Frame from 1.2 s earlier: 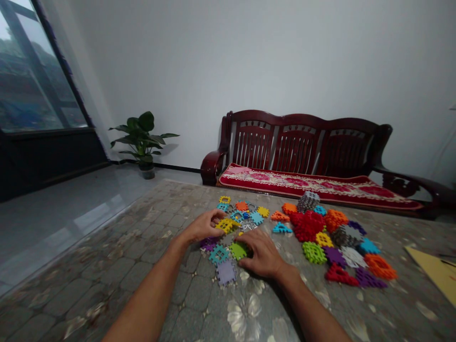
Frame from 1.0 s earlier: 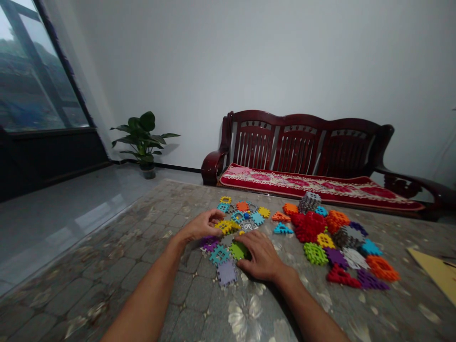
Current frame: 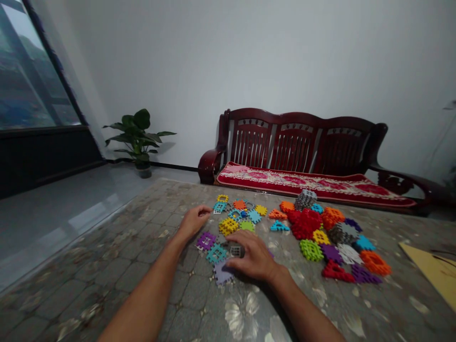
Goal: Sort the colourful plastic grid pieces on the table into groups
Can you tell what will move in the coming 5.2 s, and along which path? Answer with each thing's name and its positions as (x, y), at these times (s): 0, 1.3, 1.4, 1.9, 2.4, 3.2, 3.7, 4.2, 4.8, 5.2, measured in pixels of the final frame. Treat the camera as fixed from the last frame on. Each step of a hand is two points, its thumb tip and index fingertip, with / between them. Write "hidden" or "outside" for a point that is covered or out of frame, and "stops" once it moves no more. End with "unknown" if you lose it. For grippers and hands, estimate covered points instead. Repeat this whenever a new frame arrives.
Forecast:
lavender square tile: (222, 273) (247, 229) (245, 229) hidden hidden hidden (247, 233) stops
purple grid tile: (207, 241) (211, 227) (212, 224) (232, 228) (236, 228) (241, 232) (326, 240) (329, 248) (329, 250) (333, 253)
left hand: (211, 215)/(212, 213) (210, 236)/(213, 227) (216, 230)/(215, 227) (232, 232)/(236, 228) (234, 231)/(236, 228) (228, 213)/(230, 222) (220, 212)/(220, 217) (223, 214)/(220, 217) (222, 215)/(221, 217) (214, 209)/(213, 211)
right hand: (224, 267)/(224, 241) (247, 236)/(244, 217) (247, 238)/(241, 219) (238, 243)/(236, 222) (240, 239)/(239, 221) (243, 242)/(240, 224) (334, 253)/(326, 232) (338, 258)/(331, 239) (341, 256)/(330, 238) (290, 255)/(282, 242)

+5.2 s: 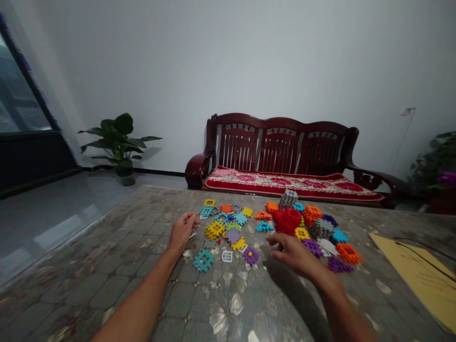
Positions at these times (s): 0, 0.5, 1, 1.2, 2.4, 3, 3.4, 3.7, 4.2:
purple grid tile: (250, 256) (251, 252) (256, 239) (256, 238) (257, 242) (258, 241) (258, 244) (258, 245) (287, 242)
right hand: (273, 254)/(266, 241) (253, 260)/(252, 252) (260, 243)/(255, 233) (263, 243)/(256, 231) (260, 247)/(257, 230) (260, 247)/(256, 229) (260, 249)/(254, 235) (260, 251)/(255, 232) (291, 249)/(286, 230)

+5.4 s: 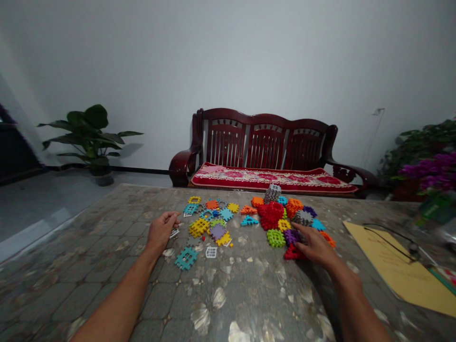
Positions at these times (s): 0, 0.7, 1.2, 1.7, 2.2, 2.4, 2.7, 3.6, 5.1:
yellow open grid piece: (199, 227) (199, 227) (199, 227) (199, 227) (199, 227) (199, 227) (199, 227) (199, 227) (185, 216)
lavender square tile: (217, 232) (217, 232) (217, 232) (217, 232) (217, 232) (217, 232) (217, 232) (217, 232) (229, 222)
purple grid tile: (292, 238) (292, 235) (292, 234) (290, 234) (276, 250) (258, 241) (247, 235) hidden (251, 231)
purple grid tile: (291, 236) (292, 232) (292, 231) (290, 231) (276, 247) (258, 239) (247, 233) hidden (251, 229)
left hand: (180, 214)/(179, 215) (180, 214)/(180, 215) (180, 214)/(180, 215) (180, 214)/(180, 215) (180, 214)/(180, 215) (180, 213)/(180, 215) (180, 213)/(180, 215) (182, 215)/(183, 216) (186, 221)/(187, 213)
right hand: (298, 243)/(290, 225) (296, 235)/(295, 220) (297, 234)/(297, 218) (294, 236)/(294, 218) (284, 253)/(278, 247) (266, 245)/(262, 241) (252, 238)/(249, 233) (243, 237)/(237, 232) (230, 227)/(231, 214)

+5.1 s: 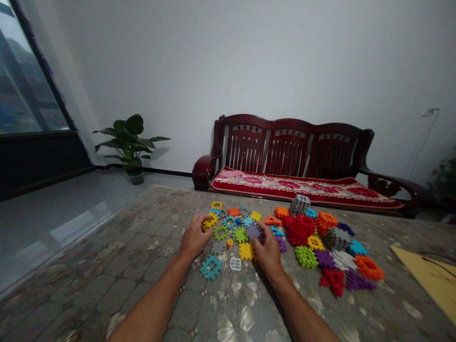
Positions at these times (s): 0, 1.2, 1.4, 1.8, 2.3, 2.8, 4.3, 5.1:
lavender square tile: (253, 232) (227, 250) stops
left hand: (210, 227)/(211, 219) (219, 236)/(222, 229) (220, 238)/(221, 233) (215, 236)/(218, 236) (211, 238)/(218, 236) (210, 237)/(217, 235) (208, 231)/(215, 232) (204, 234)/(215, 227)
right hand: (255, 238)/(255, 223) (244, 243)/(241, 229) (245, 242)/(241, 232) (252, 237)/(244, 232) (249, 239)/(244, 234) (239, 266)/(237, 242) (252, 242)/(244, 233) (245, 233)/(246, 221)

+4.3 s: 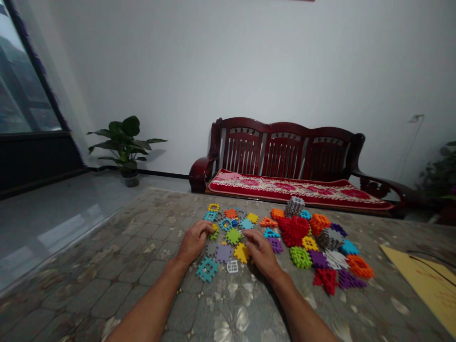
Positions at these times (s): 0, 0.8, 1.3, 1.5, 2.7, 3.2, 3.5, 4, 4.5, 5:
lime green square tile: (234, 236) (234, 236) (234, 236) (234, 236) (234, 236) (234, 236) (234, 236) (225, 249) (218, 244) (218, 244)
light blue square tile: (247, 224) (242, 224) (239, 224) (238, 224) (231, 236) stops
left hand: (204, 233)/(212, 234) (201, 236)/(211, 229) (201, 236)/(212, 229) (201, 236)/(212, 228) (198, 234)/(208, 222) (204, 234)/(212, 222) (207, 234)/(215, 227) (225, 258)/(232, 246) (201, 233)/(210, 228) (202, 232)/(208, 229)
right hand: (248, 244)/(241, 234) (242, 235)/(243, 223) (241, 230)/(238, 224) (239, 224)/(239, 216) (235, 245)/(235, 231) (249, 238)/(246, 228) (254, 241)/(249, 230) (252, 247)/(243, 237) (250, 249)/(244, 244) (249, 251)/(239, 244)

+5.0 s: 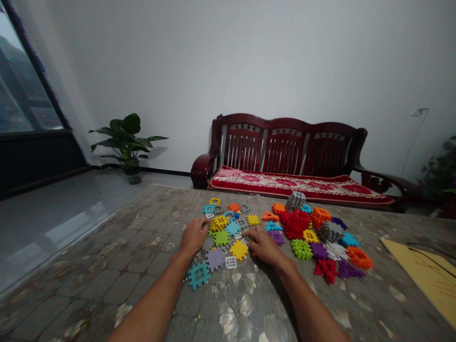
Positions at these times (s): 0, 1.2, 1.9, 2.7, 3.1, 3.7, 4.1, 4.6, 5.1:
right hand: (251, 243)/(241, 237) (240, 238)/(238, 233) (250, 234)/(249, 233) (255, 241)/(250, 237) (256, 242)/(251, 239) (236, 271)/(226, 261) (236, 267)/(229, 259) (239, 256)/(231, 253) (250, 239)/(240, 235)

